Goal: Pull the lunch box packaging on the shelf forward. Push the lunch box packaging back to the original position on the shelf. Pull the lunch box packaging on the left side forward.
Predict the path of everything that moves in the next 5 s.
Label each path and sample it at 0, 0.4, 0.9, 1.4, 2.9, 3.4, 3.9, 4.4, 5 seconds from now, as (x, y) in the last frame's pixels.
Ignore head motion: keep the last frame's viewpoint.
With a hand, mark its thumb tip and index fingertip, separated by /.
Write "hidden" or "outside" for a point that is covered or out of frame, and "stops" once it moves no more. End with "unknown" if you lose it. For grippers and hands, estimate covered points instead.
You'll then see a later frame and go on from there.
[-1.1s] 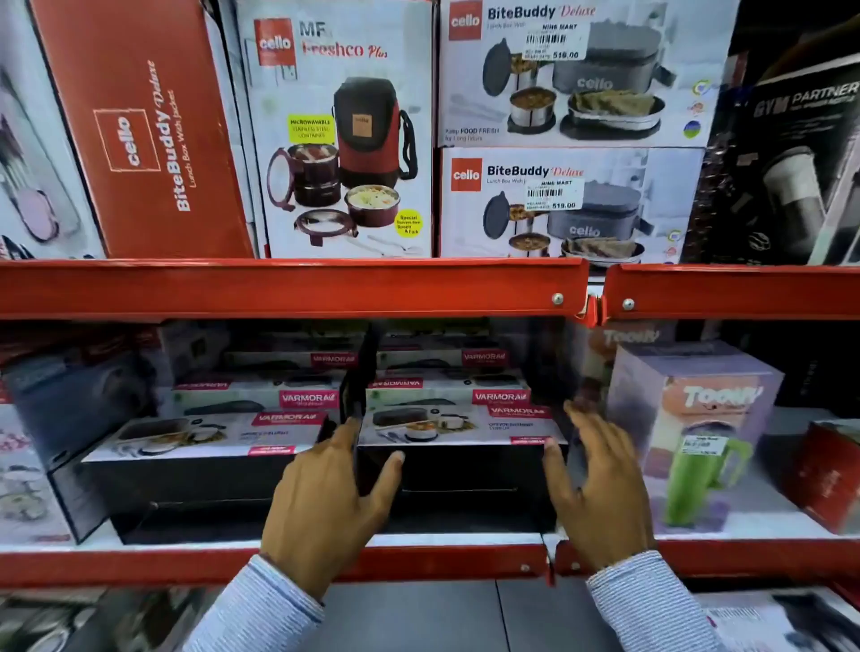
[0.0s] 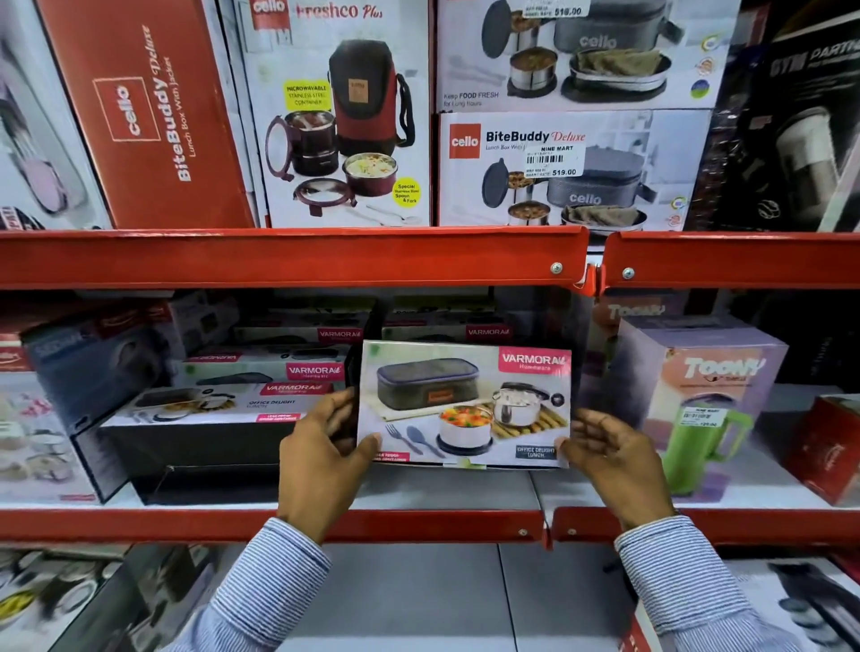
Varmora lunch box carton: (465, 405) (460, 430) (458, 441) stops
Varmora lunch box carton: (215, 441) (215, 441) (215, 441) (215, 441) (184, 411) (221, 414) (240, 438) (233, 446) (228, 452)
left hand: (380, 440)/(360, 393) (390, 474)/(366, 430) (391, 474)/(364, 419) (327, 463)/(285, 375) (81, 394)/(75, 423) (135, 463)/(117, 432) (148, 480)/(135, 452) (145, 470)/(133, 443) (130, 484)/(124, 456)
right hand: (557, 449)/(568, 414) (543, 478)/(554, 448) (546, 462)/(566, 430) (400, 423)/(433, 348) (289, 384)/(305, 400) (301, 462)/(314, 440) (307, 494)/(320, 477) (308, 483)/(318, 470) (295, 499)/(323, 464)

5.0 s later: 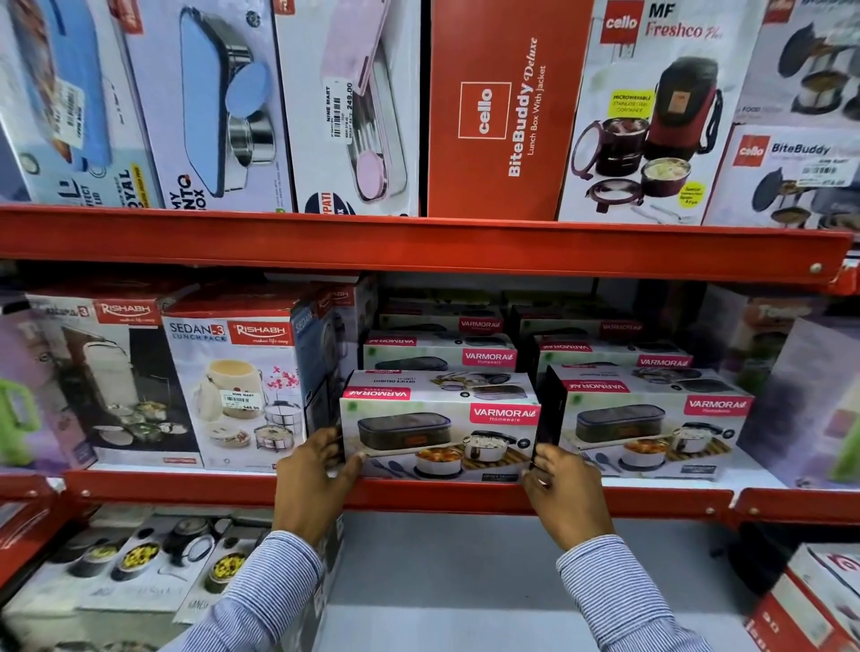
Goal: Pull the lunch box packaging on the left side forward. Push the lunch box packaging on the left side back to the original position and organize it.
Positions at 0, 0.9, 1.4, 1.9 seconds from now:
left hand: (365, 455)/(345, 429) (568, 470)/(548, 387) (622, 476)/(569, 423) (613, 471)/(565, 412)
right hand: (519, 472)/(529, 442) (630, 459)/(659, 393) (741, 471)/(769, 427) (742, 485)/(731, 442)

